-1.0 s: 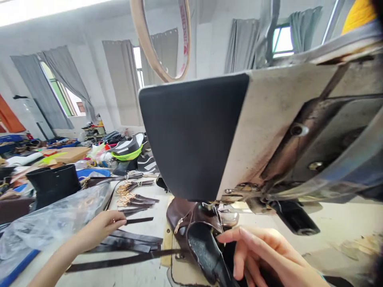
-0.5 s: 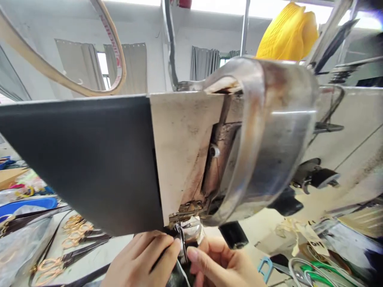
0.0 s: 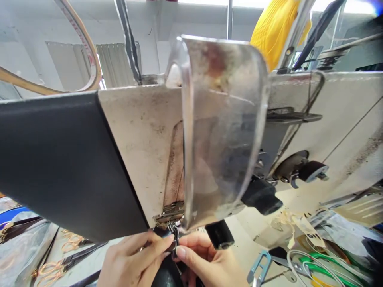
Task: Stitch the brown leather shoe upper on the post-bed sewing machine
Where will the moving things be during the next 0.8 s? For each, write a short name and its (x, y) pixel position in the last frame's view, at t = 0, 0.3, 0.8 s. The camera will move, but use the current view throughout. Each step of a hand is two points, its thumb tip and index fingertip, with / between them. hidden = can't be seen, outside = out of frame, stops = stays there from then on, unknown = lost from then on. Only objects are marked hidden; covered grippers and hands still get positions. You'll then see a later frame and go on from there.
brown leather shoe upper: (168, 274) (169, 270) (170, 283)
dark leather strap with metal clasp: (130, 255) (150, 249) (152, 250)
left hand: (162, 247)/(175, 239) (168, 239)/(173, 239) (166, 239)/(172, 237)

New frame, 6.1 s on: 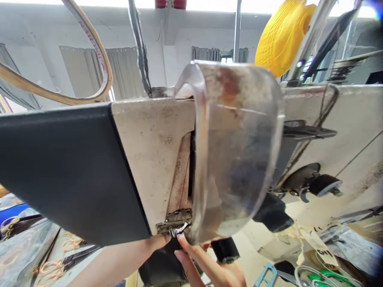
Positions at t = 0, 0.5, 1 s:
left hand: (163, 228)/(168, 224) (165, 231)/(168, 226) (162, 228)/(159, 230)

